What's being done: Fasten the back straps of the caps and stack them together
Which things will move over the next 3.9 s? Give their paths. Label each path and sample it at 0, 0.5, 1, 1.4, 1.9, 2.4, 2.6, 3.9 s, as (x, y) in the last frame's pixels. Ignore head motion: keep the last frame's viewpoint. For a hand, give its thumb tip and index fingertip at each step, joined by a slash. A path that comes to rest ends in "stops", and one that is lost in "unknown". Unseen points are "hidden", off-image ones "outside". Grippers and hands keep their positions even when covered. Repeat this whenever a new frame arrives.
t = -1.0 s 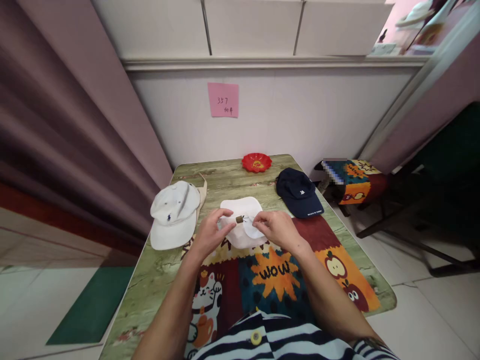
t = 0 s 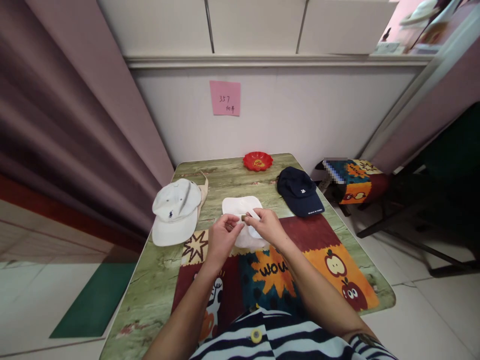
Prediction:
left hand: (244, 224)/(239, 222) (240, 219)/(236, 219) (237, 217)/(233, 215) (235, 220)/(233, 216) (237, 219)/(234, 216) (240, 220)/(237, 217) stops
right hand: (246, 219)/(248, 223) (254, 206)/(250, 212) (252, 214)/(248, 215) (250, 215)/(250, 220) (249, 218)/(248, 223) stops

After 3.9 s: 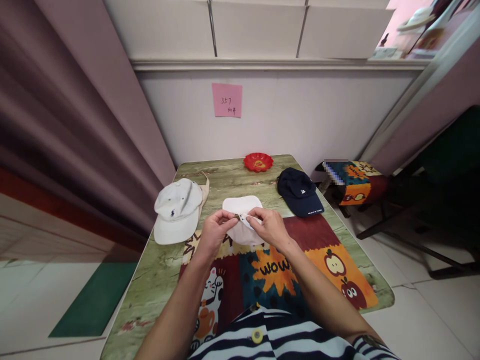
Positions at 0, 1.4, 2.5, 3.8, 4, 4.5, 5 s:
left hand: (241, 221)/(234, 219) (240, 218)/(235, 218) (235, 214)/(231, 215) (237, 218)/(238, 220) (232, 218)/(233, 222) (229, 220)/(229, 224) (228, 221)/(227, 224)
right hand: (248, 218)/(248, 222) (250, 220)/(250, 220) (259, 217)/(257, 221) (257, 215)/(259, 222) (253, 214)/(254, 221) stops

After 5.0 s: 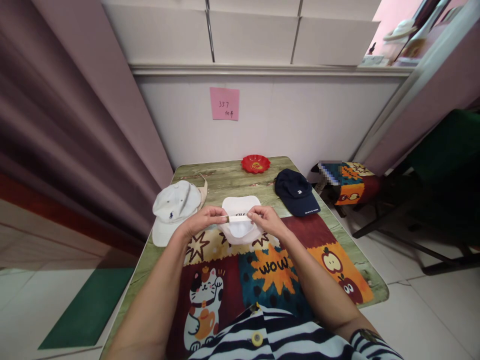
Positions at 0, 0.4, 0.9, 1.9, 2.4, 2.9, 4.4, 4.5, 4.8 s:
white cap with CK logo: (241, 220) (241, 220) (243, 220) (239, 217) (258, 188) (297, 187) stops
left hand: (228, 221)/(227, 225) (227, 220)/(229, 222) (221, 220)/(222, 204) (216, 199)/(232, 194) (227, 210)/(240, 209) (245, 234)/(246, 232) stops
right hand: (249, 215)/(251, 223) (250, 213)/(250, 219) (275, 220)/(263, 206) (269, 211)/(265, 214) (283, 203)/(283, 196) (312, 202)/(314, 201) (292, 199)/(311, 191) stops

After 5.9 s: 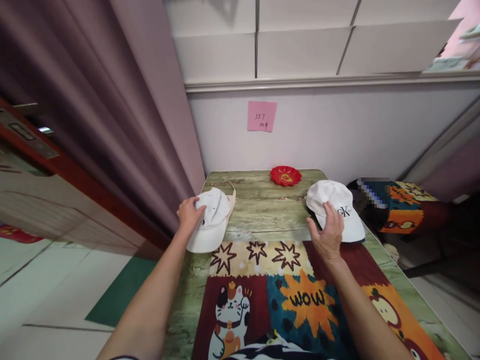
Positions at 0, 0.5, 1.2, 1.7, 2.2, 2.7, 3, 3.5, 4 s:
white cap with polo player logo: (209, 218) (210, 215) (262, 236) (276, 249) (275, 251) (275, 231) (281, 220) (275, 239) (277, 243)
left hand: (203, 206)/(200, 201) (202, 201)/(202, 201) (246, 208)/(240, 207) (247, 220)/(262, 227) (239, 220)/(255, 211) (250, 206)/(259, 206) (263, 223)/(262, 215) (262, 242)/(264, 233) (274, 245)/(269, 232)
right hand: (312, 219)/(325, 204) (295, 225)/(293, 219) (291, 210)/(271, 211) (304, 210)/(280, 208) (301, 214)/(279, 209) (303, 206)/(298, 202) (303, 216)/(302, 214) (302, 256)/(288, 235) (294, 263)/(293, 257)

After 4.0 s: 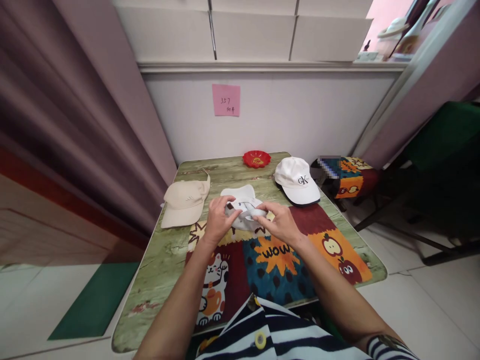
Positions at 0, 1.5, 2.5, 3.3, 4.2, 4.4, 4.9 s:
white cap with polo player logo: (242, 208) (240, 211) (256, 224) stops
left hand: (241, 211)/(236, 201) (235, 219)/(232, 215) (249, 228)/(253, 219) stops
right hand: (255, 218)/(255, 215) (252, 207)/(250, 212) (266, 221)/(264, 227) (263, 223)/(263, 229) stops

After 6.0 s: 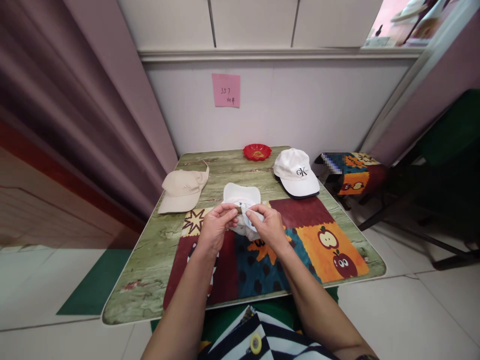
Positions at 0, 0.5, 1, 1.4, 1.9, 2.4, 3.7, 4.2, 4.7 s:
right hand: (248, 212)/(247, 216) (248, 212)/(247, 215) (250, 211)/(247, 215) (243, 214)/(242, 218) (248, 210)/(245, 213) (248, 211)/(246, 215) (253, 210)/(251, 212) (253, 212)/(251, 217) (260, 209)/(255, 212)

